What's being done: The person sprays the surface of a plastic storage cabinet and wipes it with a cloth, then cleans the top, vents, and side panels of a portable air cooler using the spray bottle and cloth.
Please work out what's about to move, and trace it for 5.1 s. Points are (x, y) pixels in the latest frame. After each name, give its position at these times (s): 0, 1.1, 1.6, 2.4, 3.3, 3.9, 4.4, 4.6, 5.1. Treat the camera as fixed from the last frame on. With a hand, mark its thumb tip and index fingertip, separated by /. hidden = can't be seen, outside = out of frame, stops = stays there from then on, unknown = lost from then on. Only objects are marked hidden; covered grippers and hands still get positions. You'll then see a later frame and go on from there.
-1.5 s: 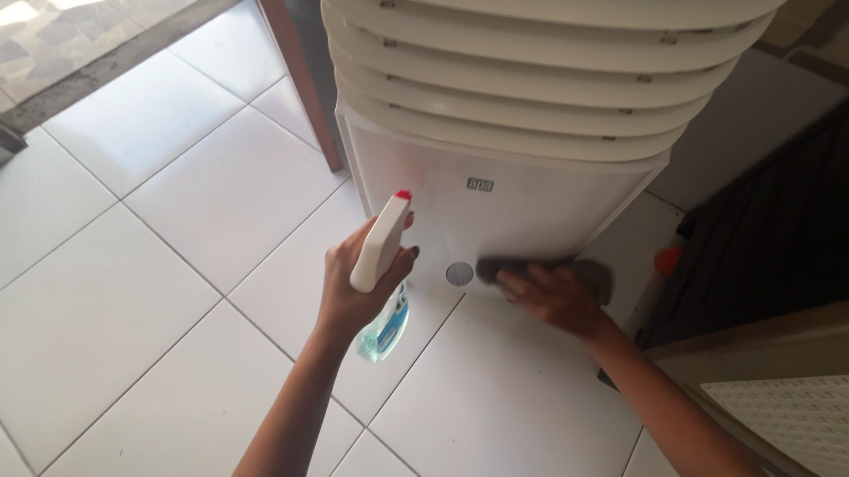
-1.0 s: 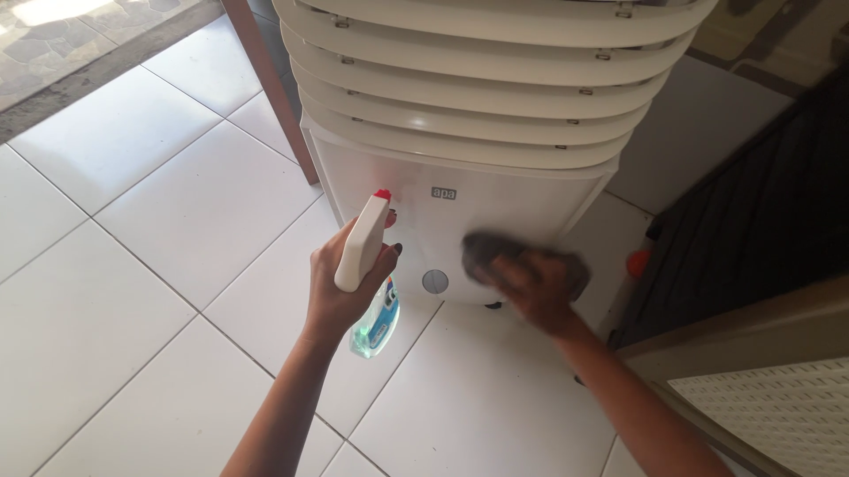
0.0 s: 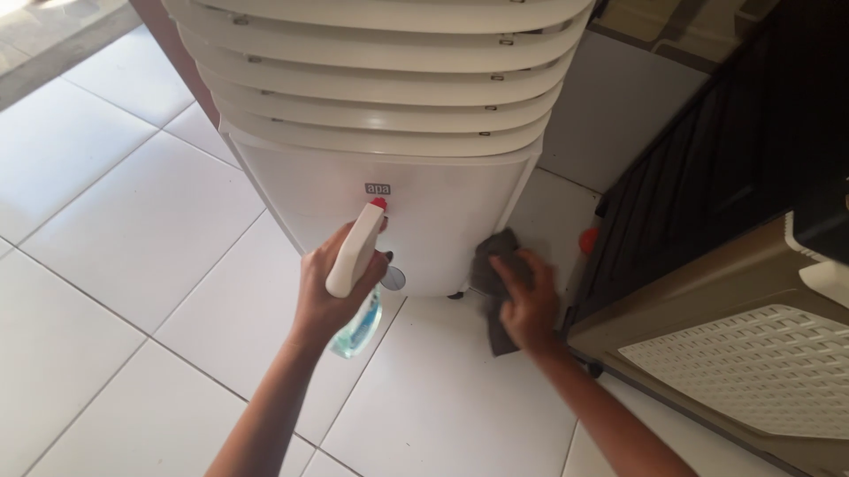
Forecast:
spray bottle with red nozzle: (358, 285) (349, 283) (269, 282) (253, 282) (253, 288) (298, 299) (315, 298) (265, 265) (245, 300)
dark gray cloth: (499, 285) (511, 201) (477, 212) (409, 281) (439, 285) (437, 273) (443, 207) (389, 263) (349, 171)
left hand: (387, 259)/(382, 224) (369, 258)/(364, 223) (286, 239)/(265, 205) (262, 240)/(240, 213) (260, 252)/(239, 225) (318, 268)/(303, 238) (322, 262)/(313, 226) (270, 242)/(246, 214) (239, 264)/(217, 237)
right hand: (517, 294)/(498, 257) (476, 220)/(520, 188) (453, 237)/(468, 190) (384, 299)/(377, 291) (417, 306)/(405, 297) (411, 290)/(395, 283) (423, 250)/(417, 202) (366, 280)/(350, 266) (329, 181)/(285, 165)

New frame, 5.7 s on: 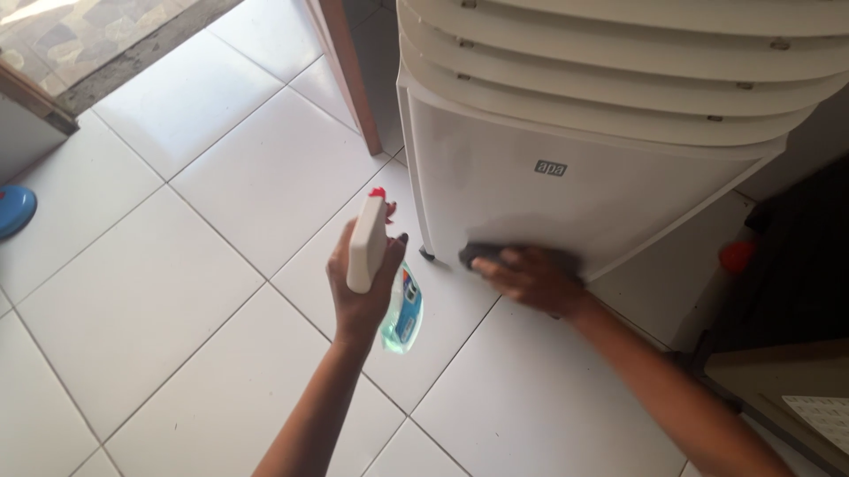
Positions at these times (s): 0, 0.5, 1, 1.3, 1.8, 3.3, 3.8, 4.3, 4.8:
spray bottle with red nozzle: (390, 276) (392, 271) (416, 254) (423, 266) (402, 267) (412, 265) (417, 263) (415, 273) (401, 267)
dark gray cloth: (523, 261) (544, 280) (663, 184) (569, 269) (582, 193) (631, 198) (602, 293) (608, 211) (608, 175)
left hand: (404, 240)/(386, 207) (404, 234)/(386, 196) (439, 228)/(427, 190) (447, 235)/(435, 197) (420, 232)/(402, 194) (429, 234)/(405, 196) (431, 229)/(407, 187) (434, 236)/(415, 196) (424, 230)/(403, 193)
right hand: (502, 283)/(494, 275) (520, 292)/(500, 280) (629, 221)/(636, 191) (538, 284)/(525, 278) (541, 196)/(533, 182) (595, 211)/(599, 200) (575, 306)/(557, 295) (586, 224)/(569, 196) (570, 186)/(550, 162)

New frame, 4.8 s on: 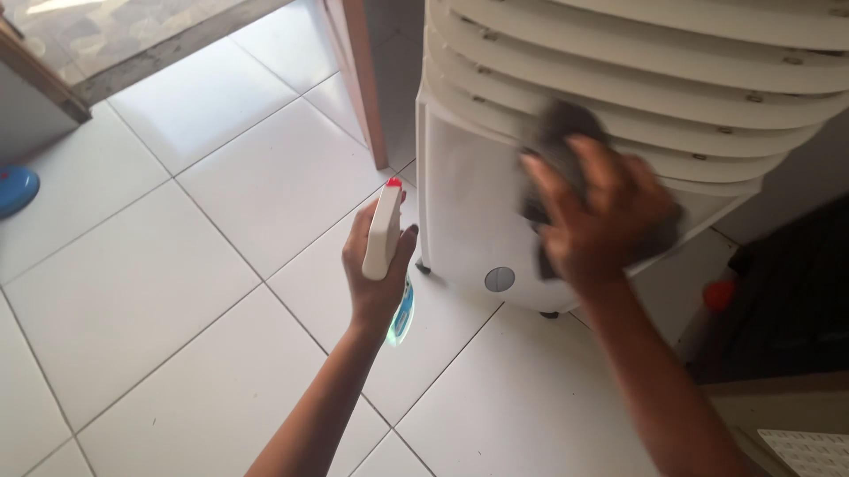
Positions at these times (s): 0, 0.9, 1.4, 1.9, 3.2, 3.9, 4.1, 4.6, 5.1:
spray bottle with red nozzle: (393, 268) (362, 221) (380, 192) (372, 219) (364, 159) (395, 163) (409, 169) (401, 195) (529, 166)
dark gray cloth: (584, 188) (621, 202) (618, 256) (643, 243) (572, 199) (652, 221) (681, 221) (723, 213) (732, 227)
white portable air cooler: (590, 133) (590, 133) (555, 67) (585, 78) (578, 83) (590, 103) (603, 106) (605, 54) outside
left hand: (415, 233)/(397, 198) (385, 187)/(361, 149) (403, 164)/(371, 71) (405, 200)/(388, 107) (381, 124)/(356, 50) (412, 148)/(399, 55) (420, 156)/(410, 62) (429, 169)/(413, 71) (583, 53)/outside
right hand: (551, 198)/(532, 174) (620, 213)/(604, 200) (627, 243)/(673, 199) (659, 235)/(712, 185) (533, 227)/(556, 192) (604, 239)/(668, 204) (641, 231)/(705, 194) (694, 214)/(761, 179) (707, 227)/(785, 200)

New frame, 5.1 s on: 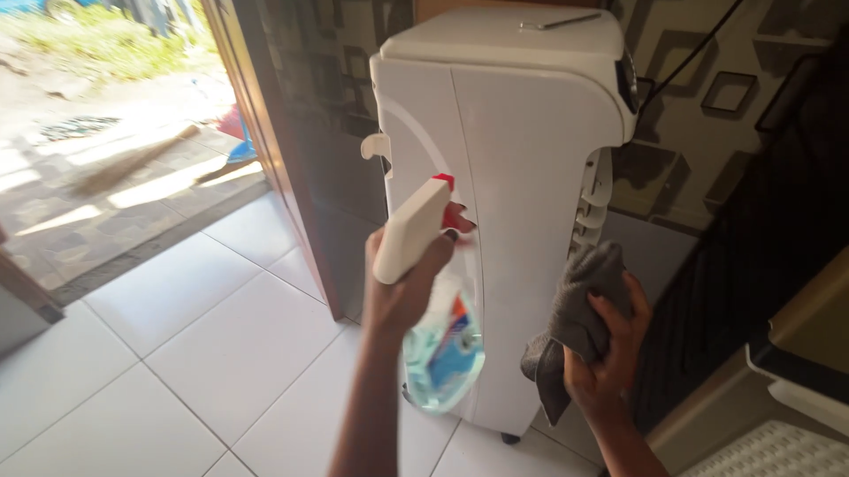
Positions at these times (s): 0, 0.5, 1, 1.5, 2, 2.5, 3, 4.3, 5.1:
spray bottle with red nozzle: (435, 298) (375, 305) (376, 326) (375, 326) (350, 301) (357, 302) (357, 302) (368, 302) (377, 319)
dark gray cloth: (578, 321) (593, 151) (543, 258) (508, 319) (463, 270) (463, 230) (475, 131) (521, 169) (512, 291)
left hand: (449, 241)/(452, 197) (399, 269)/(400, 232) (397, 286)/(397, 250) (396, 286)/(397, 250) (362, 263)/(349, 218) (368, 263)/(361, 218) (371, 243)/(364, 233) (385, 261)/(381, 243) (391, 269)/(392, 253)
right hand: (570, 323)/(594, 300) (562, 161)/(567, 97) (500, 258)/(484, 242) (473, 341)/(459, 325) (409, 281)/(398, 263) (414, 225)/(390, 204) (423, 123)/(410, 67) (476, 173)/(481, 146) (458, 300)/(435, 293)

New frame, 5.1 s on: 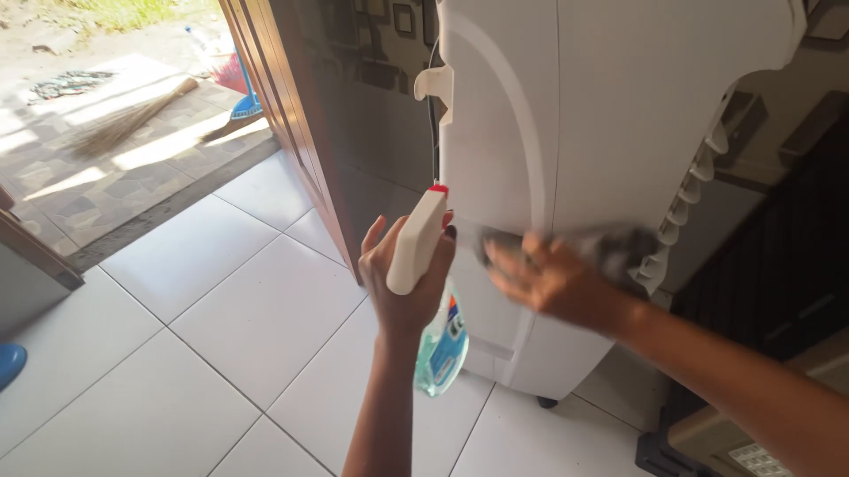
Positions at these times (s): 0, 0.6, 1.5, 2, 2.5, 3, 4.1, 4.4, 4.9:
spray bottle with red nozzle: (432, 294) (432, 294) (418, 277) (439, 290) (477, 300) (409, 292) (389, 286) (387, 273) (395, 296)
dark gray cloth: (577, 254) (570, 258) (688, 65) (635, 198) (641, 240) (645, 133) (580, 285) (499, 249) (529, 297)
left hand: (445, 238)/(444, 219) (449, 240)/(440, 216) (437, 228)/(429, 206) (457, 237)/(450, 213) (506, 253)/(505, 232) (427, 238)/(417, 213) (406, 230)/(393, 210) (403, 225)/(386, 202) (423, 243)/(414, 225)
right hand: (513, 266)/(488, 260) (512, 267)/(486, 264) (602, 28)/outside (590, 196)/(576, 170) (631, 243)/(629, 230) (616, 122)/(590, 89) (536, 297)/(520, 289) (450, 253)/(438, 240) (498, 275)/(475, 258)

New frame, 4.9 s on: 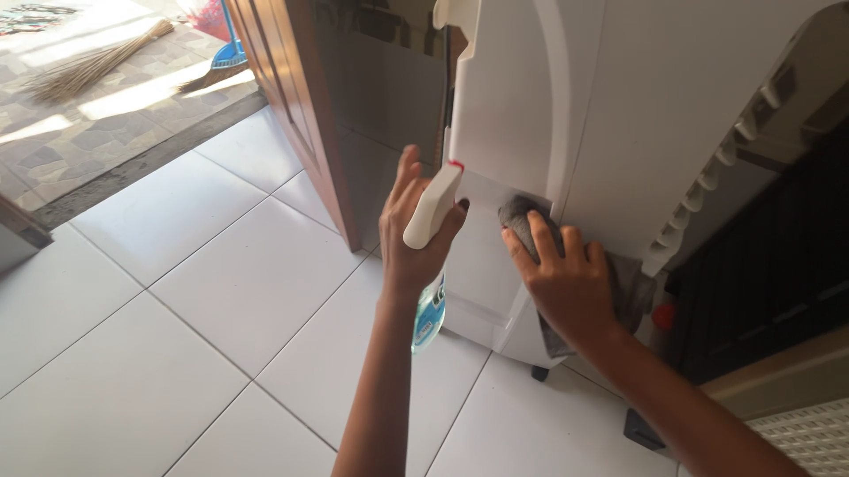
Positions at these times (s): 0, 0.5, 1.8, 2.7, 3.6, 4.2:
spray bottle with red nozzle: (430, 261) (437, 272) (439, 248) (478, 264) (448, 249) (448, 253)
dark gray cloth: (568, 272) (626, 235) (590, 148) (625, 221) (595, 221) (613, 262)
left hand: (464, 206)/(454, 186) (461, 226)/(449, 181) (455, 191)/(442, 169) (504, 206)/(494, 182) (466, 194)/(457, 168) (468, 197)/(456, 172)
right hand: (534, 247)/(512, 227) (611, 197)/(578, 170) (541, 142)/(514, 113) (575, 216)/(548, 205) (559, 218)/(534, 198) (562, 252)/(546, 242)

